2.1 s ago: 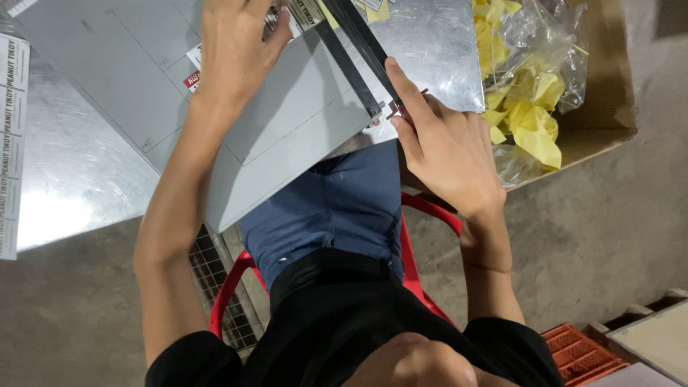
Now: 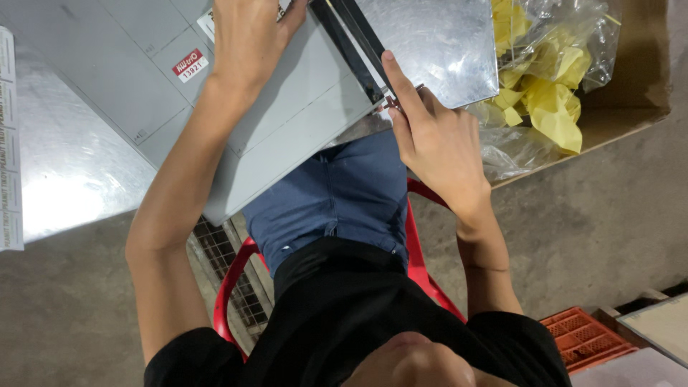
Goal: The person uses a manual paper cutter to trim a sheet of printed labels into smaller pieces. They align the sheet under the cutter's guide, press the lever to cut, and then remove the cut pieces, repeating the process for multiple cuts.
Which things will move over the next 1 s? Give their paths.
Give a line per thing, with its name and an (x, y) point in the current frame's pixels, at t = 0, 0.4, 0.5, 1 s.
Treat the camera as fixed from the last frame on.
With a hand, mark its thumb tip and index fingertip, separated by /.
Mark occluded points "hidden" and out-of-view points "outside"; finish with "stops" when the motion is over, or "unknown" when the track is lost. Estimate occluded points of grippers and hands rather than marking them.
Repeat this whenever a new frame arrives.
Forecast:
black cutter lever with red handle: (363, 39) (355, 24) (345, 31) (363, 30)
strip of printed labels: hidden hidden (252, 5) outside

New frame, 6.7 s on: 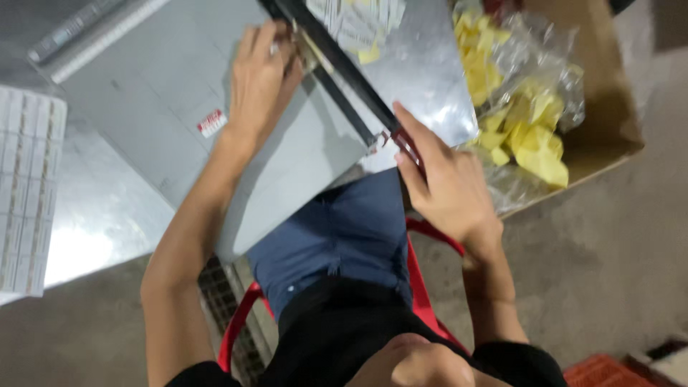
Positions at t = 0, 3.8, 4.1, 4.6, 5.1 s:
black cutter lever with red handle: (353, 75) (340, 54) (364, 35) (367, 15) (367, 15)
strip of printed labels: (292, 52) hidden outside (315, 11) outside
right hand: (400, 154)/(397, 101) (384, 128)/(382, 82) (407, 133)/(426, 64) (331, 24)/outside outside

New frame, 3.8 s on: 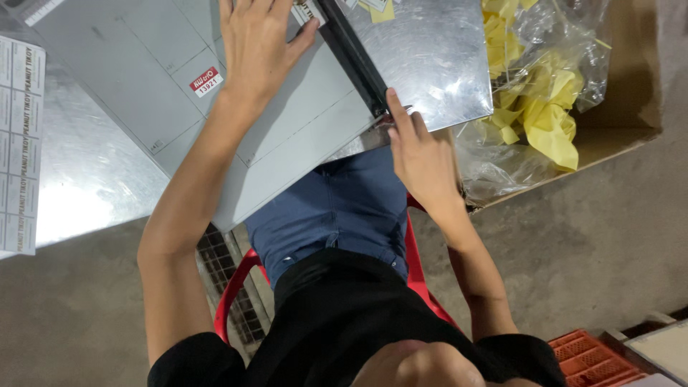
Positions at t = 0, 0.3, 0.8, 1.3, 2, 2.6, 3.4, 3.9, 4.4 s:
black cutter lever with red handle: (354, 56) (380, 36) (382, 18) stops
strip of printed labels: hidden (319, 1) (329, 15) outside outside hidden hidden hidden hidden
full sheet of printed labels: (19, 145) (19, 145) (19, 145) (19, 145) (19, 145) (19, 145) outside (46, 130) (41, 127)
right hand: (392, 131)/(393, 85) (417, 134)/(438, 68) (345, 28)/outside outside outside outside outside outside outside

